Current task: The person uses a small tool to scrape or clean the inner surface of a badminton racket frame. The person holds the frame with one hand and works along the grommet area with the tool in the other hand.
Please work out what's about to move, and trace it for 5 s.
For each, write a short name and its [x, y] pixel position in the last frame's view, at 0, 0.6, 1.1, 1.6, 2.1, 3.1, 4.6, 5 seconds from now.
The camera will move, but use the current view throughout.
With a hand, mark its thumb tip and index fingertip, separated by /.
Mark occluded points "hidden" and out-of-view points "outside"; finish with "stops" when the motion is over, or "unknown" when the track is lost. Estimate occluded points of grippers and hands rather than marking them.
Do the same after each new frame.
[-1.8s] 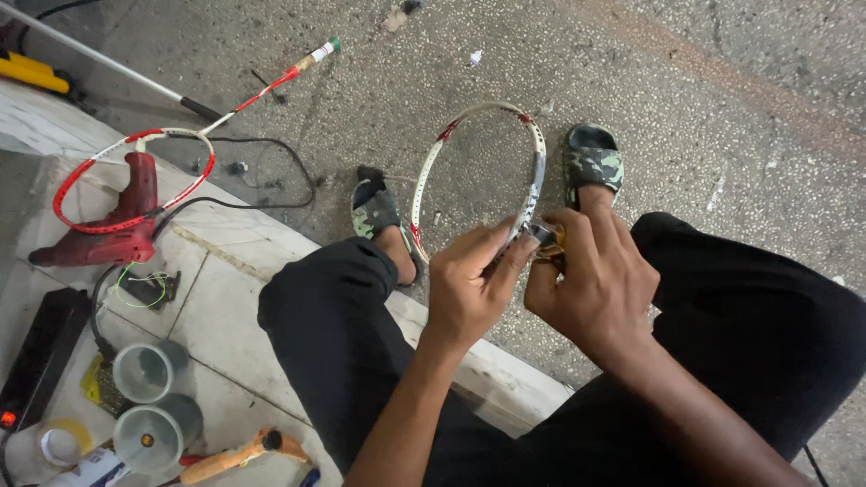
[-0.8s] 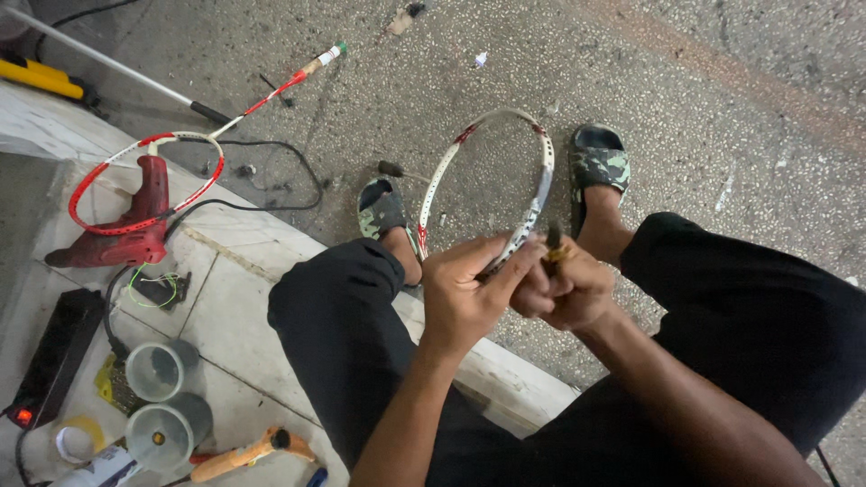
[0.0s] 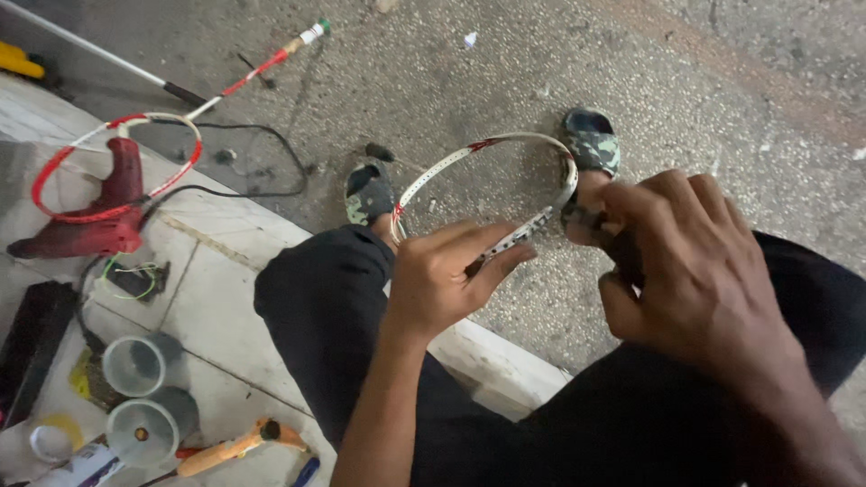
white and red badminton racket with black grip: [476, 183] [488, 245] [494, 309] [491, 316] [485, 318] [484, 316] [517, 321] [521, 320]
yellow and black utility knife: [606, 230] [612, 301] [581, 366] [595, 411] [595, 408] hidden [622, 398] [613, 398]
left hand: [530, 259]/[517, 229] [552, 331]/[537, 307] [551, 405]/[530, 381] [547, 408]/[522, 381] stops
right hand: [624, 274]/[598, 183] [629, 349]/[573, 300] [614, 383]/[563, 352] [612, 413]/[592, 380] [628, 447]/[568, 372] [623, 416]/[589, 375] [623, 429]/[606, 368] [619, 423]/[618, 365]

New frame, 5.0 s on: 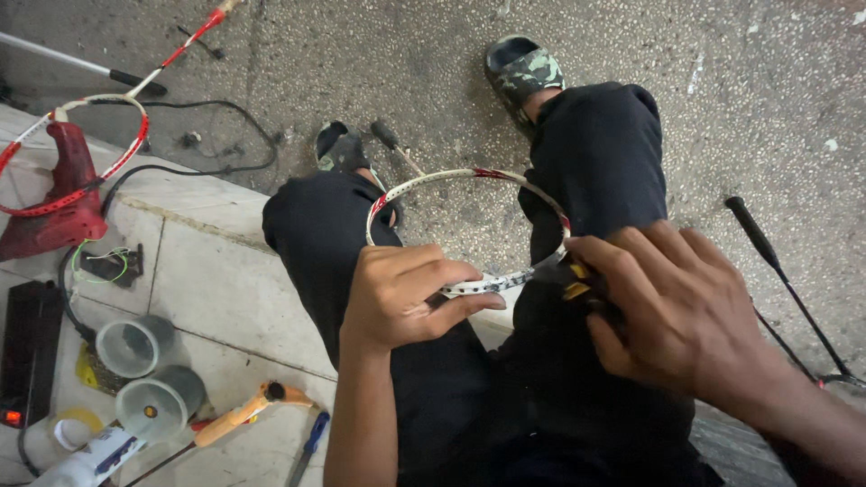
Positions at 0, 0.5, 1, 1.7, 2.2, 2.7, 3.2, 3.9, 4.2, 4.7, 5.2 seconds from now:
white and red badminton racket with black grip: [467, 214] [453, 216] [449, 223] [451, 223] [450, 224] [454, 222] [459, 224] [455, 226] [451, 232] stops
yellow and black utility knife: [579, 284] [560, 285] [566, 277] [561, 279] [556, 270] [550, 303] [539, 302] [540, 297] [548, 296] [540, 319] [550, 329]
left hand: [503, 298]/[474, 282] [496, 301]/[474, 283] [497, 303]/[470, 283] [496, 304]/[471, 284] [494, 303]/[477, 288] [493, 308]/[469, 286] [497, 304]/[480, 289] [493, 304]/[476, 286] [491, 306]/[474, 291] [490, 308]/[476, 289] [494, 330]/[470, 291]
right hand: [590, 310]/[580, 247] [586, 263]/[551, 234] [599, 257]/[557, 239] [586, 287]/[533, 244] [570, 265]/[515, 231] [555, 340]/[554, 297] [539, 321]/[530, 316] [538, 322]/[552, 287] [545, 326]/[568, 329] [547, 345]/[558, 349] [554, 356]/[554, 312]

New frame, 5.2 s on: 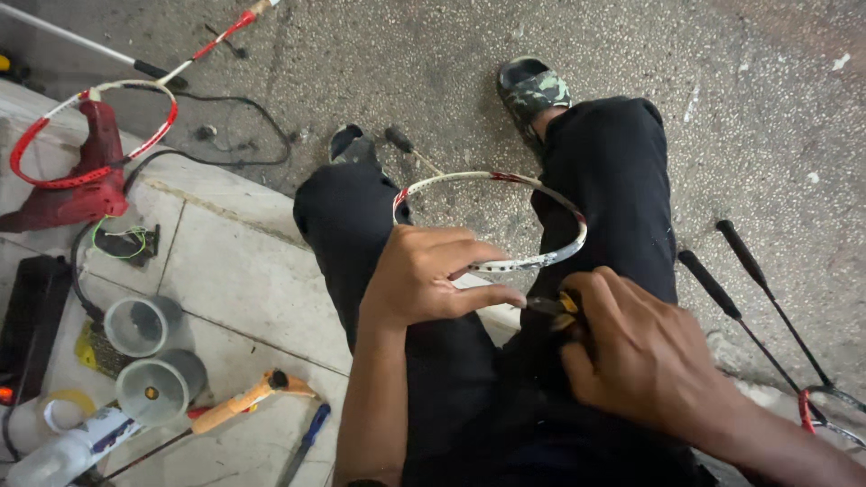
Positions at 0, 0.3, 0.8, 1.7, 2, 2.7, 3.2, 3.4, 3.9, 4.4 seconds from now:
white and red badminton racket with black grip: [486, 207] [477, 208] [469, 209] [460, 207] [461, 207] [476, 198] [475, 194] [475, 194] [466, 196] [459, 196]
yellow and black utility knife: [568, 311] [574, 293] [582, 304] [550, 265] [570, 219] [576, 254] [576, 231] [575, 231] [567, 253] [559, 259]
left hand: [525, 301]/[503, 265] [520, 299]/[501, 264] [506, 280]/[504, 261] [501, 265]/[494, 258] [498, 270]/[494, 259] [515, 280]/[493, 261] stops
right hand: [571, 337]/[572, 296] [572, 326]/[582, 279] [611, 347]/[573, 280] [581, 261]/[549, 233] [603, 233]/[549, 215] [615, 267]/[537, 246] [610, 226]/[535, 247] [617, 241]/[529, 229] [601, 256]/[528, 250] [604, 277]/[516, 253]

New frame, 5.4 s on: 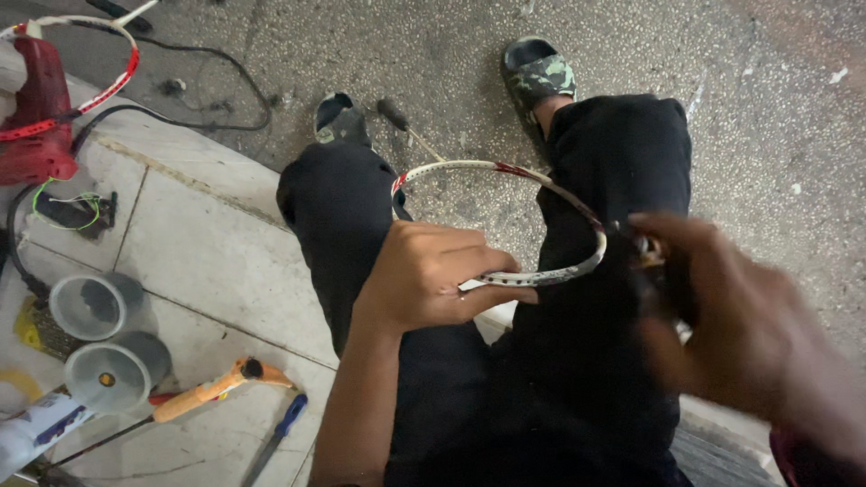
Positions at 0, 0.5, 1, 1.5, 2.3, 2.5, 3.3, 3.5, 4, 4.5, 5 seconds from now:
white and red badminton racket with black grip: [490, 202] [511, 212] [509, 211] [494, 212] [491, 210] [491, 211] [504, 207] [511, 206] [520, 204] [563, 208] [555, 145]
yellow and black utility knife: [648, 254] [624, 330] [581, 319] [587, 321] [585, 312] [576, 313] [641, 289] [628, 308] [630, 289] [727, 183] [716, 99]
left hand: [536, 296]/[510, 273] [565, 299]/[542, 280] [558, 290]/[539, 272] [548, 318]/[535, 220] [549, 303]/[527, 275] [550, 303]/[529, 276] [566, 297]/[509, 286] [568, 296]/[509, 287] [562, 284]/[511, 284] [566, 248]/[516, 218] [551, 187]/[507, 177]
right hand: [655, 318]/[645, 222] [623, 377]/[630, 285] [586, 365]/[588, 281] [591, 375]/[597, 277] [581, 374]/[604, 285] [567, 365]/[597, 319] [635, 347]/[646, 259] [624, 360]/[640, 274] [642, 324]/[624, 249] [678, 192]/[703, 155] [670, 114]/[690, 66]

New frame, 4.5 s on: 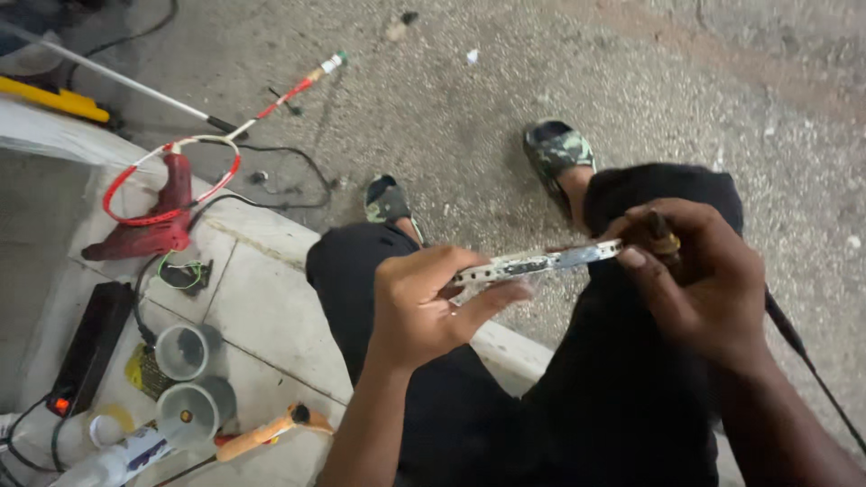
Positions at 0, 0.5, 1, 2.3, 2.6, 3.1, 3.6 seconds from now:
white and red badminton racket with black grip: [530, 265] [521, 219] [511, 225] [461, 216] [458, 216] [442, 220] [445, 212]
yellow and black utility knife: [664, 242] [645, 180] [645, 194] [579, 178] [582, 177] [604, 184] [416, 266]
left hand: [525, 294]/[489, 273] [507, 250]/[481, 243] [521, 275]/[475, 261] [359, 164]/[384, 205] [335, 177]/[357, 179] [378, 195]/[366, 187] [381, 220]/[431, 233]
right hand: [627, 250]/[643, 221] [612, 192]/[623, 158] [612, 204]/[629, 175] [552, 177]/[555, 186] [555, 176]/[558, 181] [597, 206]/[586, 162] [472, 310]/[533, 243]

